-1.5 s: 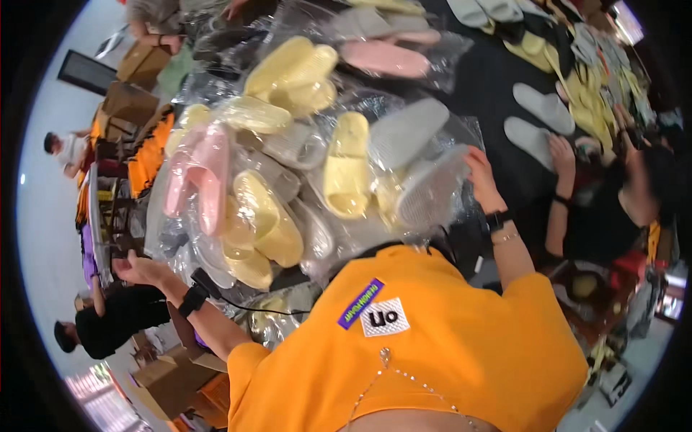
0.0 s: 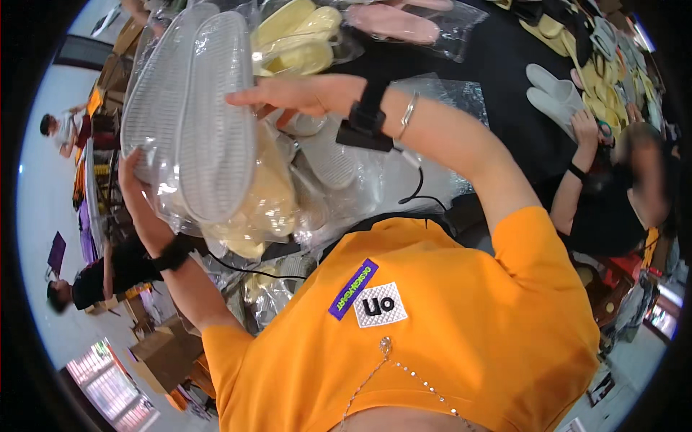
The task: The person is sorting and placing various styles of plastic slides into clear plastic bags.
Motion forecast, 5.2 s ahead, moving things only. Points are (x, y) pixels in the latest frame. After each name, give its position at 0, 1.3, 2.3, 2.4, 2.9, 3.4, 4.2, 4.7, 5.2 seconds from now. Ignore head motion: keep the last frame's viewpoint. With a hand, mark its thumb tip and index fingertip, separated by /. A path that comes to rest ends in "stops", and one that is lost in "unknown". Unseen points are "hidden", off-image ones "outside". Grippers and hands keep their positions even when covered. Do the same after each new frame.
bagged light gray slides: (192, 113) (150, 148) stops
bagged yellow slides: (257, 194) (181, 211) stops
stack of clear plastic bags: (400, 173) (400, 173) (378, 162) (375, 163) (361, 162) (363, 166) (365, 164) (361, 166) (409, 158)
bagged gray slides: (324, 162) (324, 162) (321, 175) (318, 175) (284, 182) stops
left hand: (134, 153)/(139, 143) (307, 185)/(303, 159) (320, 169)/(283, 152) (312, 168)/(281, 151) (262, 174)/(249, 160) (251, 171)/(239, 159) (259, 175)/(249, 163) stops
right hand: (229, 104)/(237, 103) (406, 149)/(401, 118) (402, 169)/(394, 139) (395, 168)/(386, 136) (398, 174)/(385, 144) (345, 175)/(337, 151) (420, 125)/(429, 121) (411, 148)/(409, 142) (477, 155)/(474, 148)

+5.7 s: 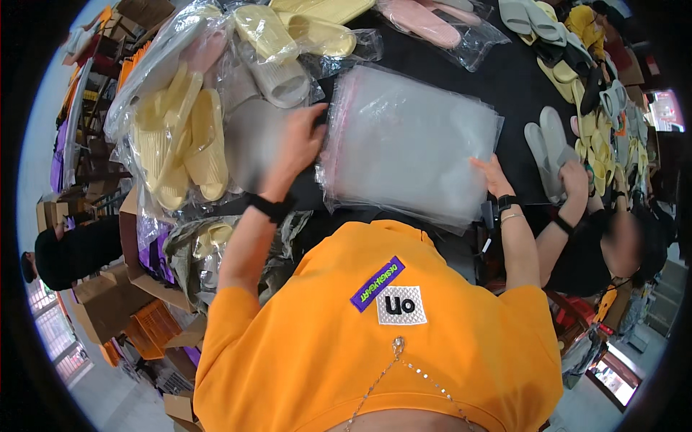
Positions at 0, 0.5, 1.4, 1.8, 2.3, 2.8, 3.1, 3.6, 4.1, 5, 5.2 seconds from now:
stack of clear plastic bags: (411, 146) (410, 147) (412, 147) (411, 146) (410, 144) (412, 145) (413, 147) (411, 148) (411, 145) (410, 158) (413, 163)
left hand: (322, 130)/(322, 106) (392, 159)/(380, 124) (389, 124)/(390, 117) (367, 120)/(355, 104) (406, 132)/(393, 106) (399, 100)/(381, 67) (363, 84)/(364, 70) (353, 111)/(329, 91) (398, 117)/(405, 100) (374, 111)/(374, 102) (385, 139)/(390, 128)
right hand: (472, 157)/(480, 148) (468, 162)/(491, 148) (482, 156)/(505, 140) (477, 160)/(493, 142) (477, 162)/(492, 144) (477, 161)/(492, 144) (476, 161)/(494, 143) (479, 134)/(490, 130) (465, 115)/(474, 96) (455, 127)/(456, 108) (459, 143)/(456, 118)

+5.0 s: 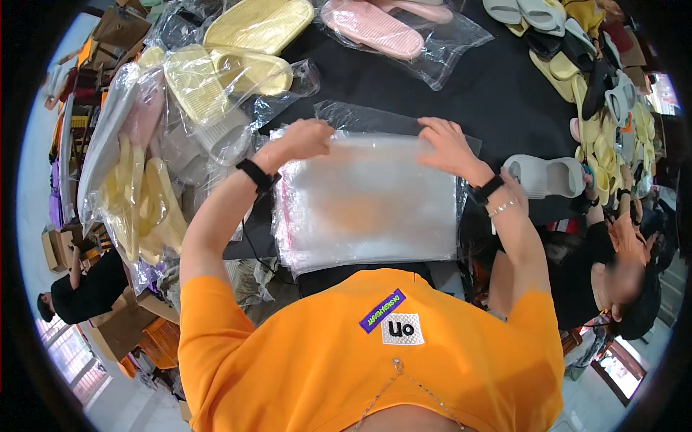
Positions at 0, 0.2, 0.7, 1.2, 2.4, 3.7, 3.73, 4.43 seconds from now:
stack of clear plastic bags: (368, 200) (368, 210) (386, 191) (366, 177) (360, 171) (356, 171) (354, 170) (360, 170)
loose clear plastic bags: (373, 121) (373, 121) (373, 121) (373, 121) (407, 257) (385, 189) (366, 192) (351, 181)
left hand: (326, 148)/(327, 137) (337, 183)/(342, 171) (369, 126)/(373, 117) (325, 113)/(332, 99) (310, 108)/(319, 91) (294, 154)/(287, 125) (292, 153)/(282, 124) (273, 136)/(250, 111)
right hand: (421, 159)/(423, 135) (423, 180)/(420, 150) (446, 147)/(438, 133) (426, 122)/(427, 86) (466, 273)/(465, 267) (532, 206)/(524, 189) (516, 207)/(510, 194) (446, 192)/(447, 179)

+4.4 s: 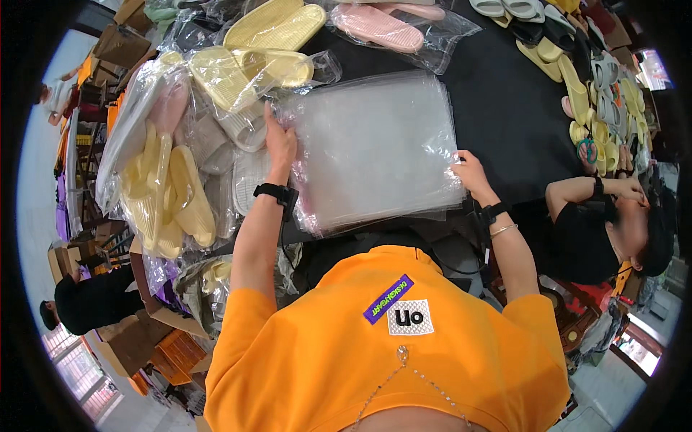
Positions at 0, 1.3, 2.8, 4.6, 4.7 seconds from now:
pair of yellow slides: (249, 73) (249, 73) (249, 73) (242, 93) (247, 89)
clear plastic slide bag: (262, 76) (262, 76) (262, 76) (236, 89) (240, 85)
left hand: (290, 129)/(267, 107) (371, 110)/(364, 90) (371, 113)/(374, 86) (178, 39)/(191, 35) (181, 35)/(195, 31)
right hand: (453, 168)/(453, 158) (433, 173)/(447, 154) (432, 160)/(429, 153) (438, 139)/(455, 116) (437, 134)/(459, 110)

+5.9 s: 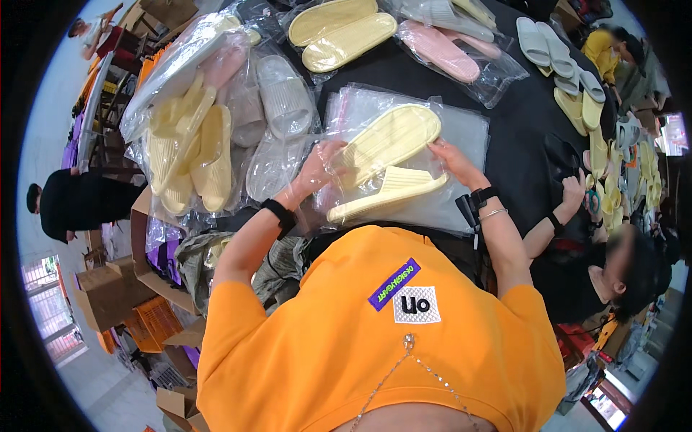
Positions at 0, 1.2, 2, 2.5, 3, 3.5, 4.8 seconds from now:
pair of yellow slides: (387, 164) (388, 164) (379, 171) (368, 158) (297, 107) (372, 171) (397, 161)
clear plastic slide bag: (373, 167) (394, 168) (405, 170) (406, 169) (413, 152) (406, 157) (409, 160)
left hand: (348, 169)/(345, 142) (381, 182)/(388, 160) (376, 177)/(383, 164) (368, 165)/(371, 154) (291, 103)/(286, 99) (372, 181)/(380, 171) (398, 169)/(403, 157)
right hand: (430, 143)/(423, 144) (461, 182)/(461, 170) (480, 127)/(474, 130) (479, 200)/(482, 180) (472, 207)/(478, 188) (455, 212)/(461, 190) (466, 223)/(470, 210)

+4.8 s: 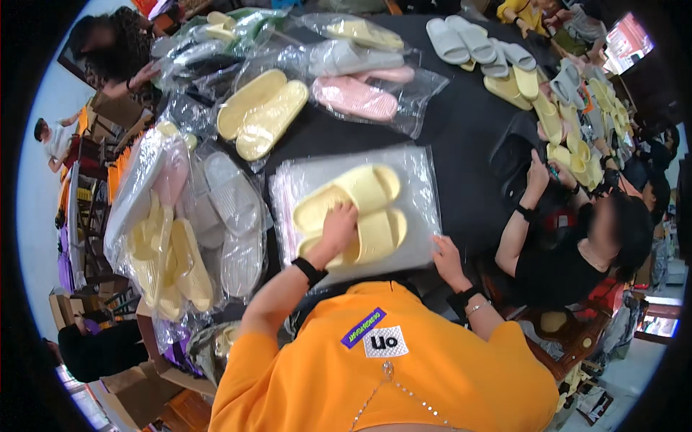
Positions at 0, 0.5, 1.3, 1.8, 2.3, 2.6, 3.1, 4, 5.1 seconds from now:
pair of yellow slides: (351, 216) (324, 218) (493, 113) stops
pair of gray slides: (230, 192) (230, 192) (230, 192) (234, 192) (249, 183) (346, 195) (358, 190) (344, 221) (206, 160)
clear plastic slide bag: (235, 194) (235, 194) (235, 194) (235, 193) (247, 188) (332, 193) (349, 190) (364, 220) (362, 206)
left hand: (352, 225)/(353, 213) (318, 226)/(320, 216) (390, 150)/(397, 135) (246, 215)/(223, 209) (247, 188)/(234, 183) (304, 196)/(305, 186) (305, 193)/(300, 185) (341, 229)/(347, 216) (201, 172)/(187, 161)
right hand: (435, 250)/(434, 237) (379, 258)/(391, 220) (380, 259)/(389, 222) (386, 257)/(393, 217) (378, 258)/(374, 222) (397, 213)/(386, 207) (405, 224)/(406, 197) (421, 241)/(421, 236) (426, 223)/(437, 199)

